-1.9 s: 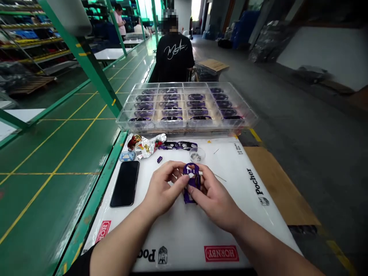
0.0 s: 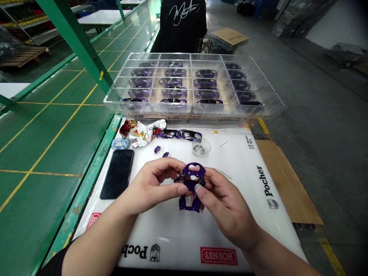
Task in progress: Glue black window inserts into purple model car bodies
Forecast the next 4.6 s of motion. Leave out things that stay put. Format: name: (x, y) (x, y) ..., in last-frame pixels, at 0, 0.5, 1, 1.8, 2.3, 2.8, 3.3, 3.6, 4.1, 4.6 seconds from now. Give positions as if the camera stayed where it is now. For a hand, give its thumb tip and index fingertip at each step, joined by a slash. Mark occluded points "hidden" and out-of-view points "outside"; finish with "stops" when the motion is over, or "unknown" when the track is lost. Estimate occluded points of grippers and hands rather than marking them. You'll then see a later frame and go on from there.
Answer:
purple model car body: (191, 186) (188, 184) (189, 182) (188, 170) (187, 167) (188, 169) stops
thin wooden glue stick: (224, 143) (224, 143) (224, 143) (226, 142) (219, 143) (208, 148) (208, 148) (211, 147) (213, 148) (205, 160)
left hand: (189, 191)/(189, 172) (187, 183)/(185, 171) (186, 173)/(188, 166) (181, 161)/(183, 158) (185, 164)/(184, 158) (187, 165)/(187, 160) (188, 165)/(188, 161) (190, 168)/(189, 161) stops
right hand: (195, 188)/(188, 171) (195, 184)/(195, 180) (201, 179)/(195, 174) (229, 141)/(229, 142) (224, 144)/(224, 145) (211, 147)/(212, 149) (211, 147)/(212, 150) (215, 147)/(216, 149) (218, 148)/(221, 150) (211, 160)/(212, 161)

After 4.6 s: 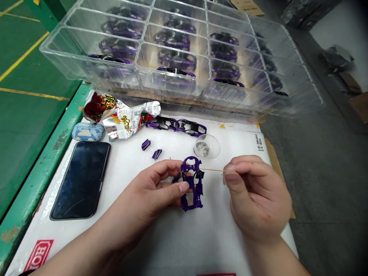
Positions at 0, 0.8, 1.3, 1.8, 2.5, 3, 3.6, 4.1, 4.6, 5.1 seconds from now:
purple model car body: (191, 183) (191, 183) (191, 183) (191, 183) (191, 183) (191, 183) (191, 184) (192, 186) (194, 190) (195, 190)
thin wooden glue stick: (215, 170) (212, 171) (211, 171) (224, 163) (214, 151) (220, 153) (217, 154) (217, 183) (203, 188) (200, 189)
left hand: (197, 183)/(191, 170) (197, 182)/(192, 170) (196, 181)/(192, 170) (196, 182)/(191, 170) (195, 187)/(192, 172) (196, 183)/(192, 171) (198, 188)/(192, 169) (203, 200)/(195, 171) (204, 203)/(199, 178) (202, 202)/(201, 178)
right hand: (224, 171)/(227, 173) (220, 171)/(223, 174) (220, 171)/(223, 173) (232, 165)/(237, 166) (220, 152)/(219, 153) (229, 154)/(231, 156) (225, 155)/(227, 156) (230, 186)/(238, 191) (214, 193)/(215, 192) (216, 191)/(216, 192)

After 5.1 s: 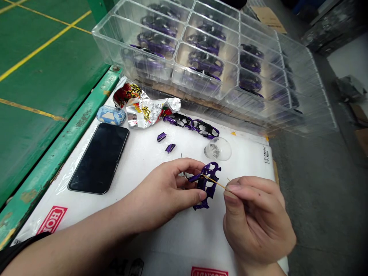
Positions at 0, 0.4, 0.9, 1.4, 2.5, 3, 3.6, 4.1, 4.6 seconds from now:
thin wooden glue stick: (217, 182) (236, 163) (226, 153) (236, 167) (227, 153) (223, 162) (218, 177) (217, 177) (237, 167)
left hand: (214, 196)/(213, 175) (219, 195)/(211, 173) (215, 201)/(209, 171) (223, 197)/(212, 174) (219, 201)/(211, 174) (223, 196)/(212, 174) stops
right hand: (227, 189)/(230, 189) (243, 169)/(247, 171) (233, 154)/(231, 156) (250, 171)/(251, 174) (235, 153)/(234, 156) unknown

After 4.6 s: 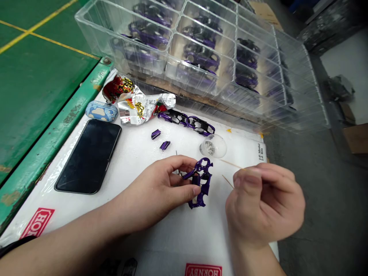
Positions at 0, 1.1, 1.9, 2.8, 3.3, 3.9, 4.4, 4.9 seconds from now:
thin wooden glue stick: (232, 164) (231, 153) (212, 174) (212, 174) (224, 150) (227, 151) (228, 152) (220, 172)
right hand: (242, 169)/(245, 171) (242, 156)/(242, 158) (225, 175)/(224, 177) (224, 176)/(224, 178) (233, 151)/(231, 153) (237, 152)/(236, 154) (238, 153)/(238, 156) (235, 175)/(237, 178)

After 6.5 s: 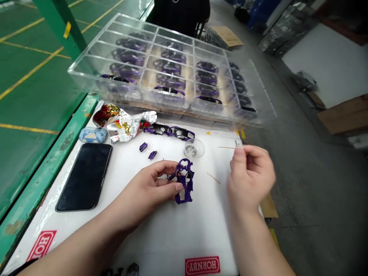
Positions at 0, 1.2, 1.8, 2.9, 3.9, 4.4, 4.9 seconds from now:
purple model car body: (184, 181) (189, 185) (195, 196) (185, 173) (193, 195) (197, 203) (202, 210)
wooden toothpick: (214, 178) (214, 178) hidden hidden (245, 202) (246, 215) (250, 212)
left hand: (189, 186)/(185, 170) (192, 195)/(185, 165) (189, 200)/(191, 172) (181, 180)/(180, 153) (193, 215)/(197, 176) (194, 227)/(199, 182) (195, 234)/(205, 192)

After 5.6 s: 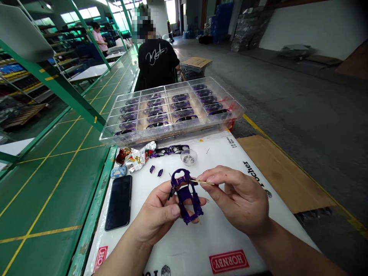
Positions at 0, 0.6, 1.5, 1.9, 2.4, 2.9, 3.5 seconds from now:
left hand: (182, 210)/(188, 183) (181, 209)/(188, 183) (183, 214)/(189, 181) (183, 215)/(192, 183) (183, 219)/(191, 180) (183, 218)/(192, 181) (185, 210)/(191, 180)

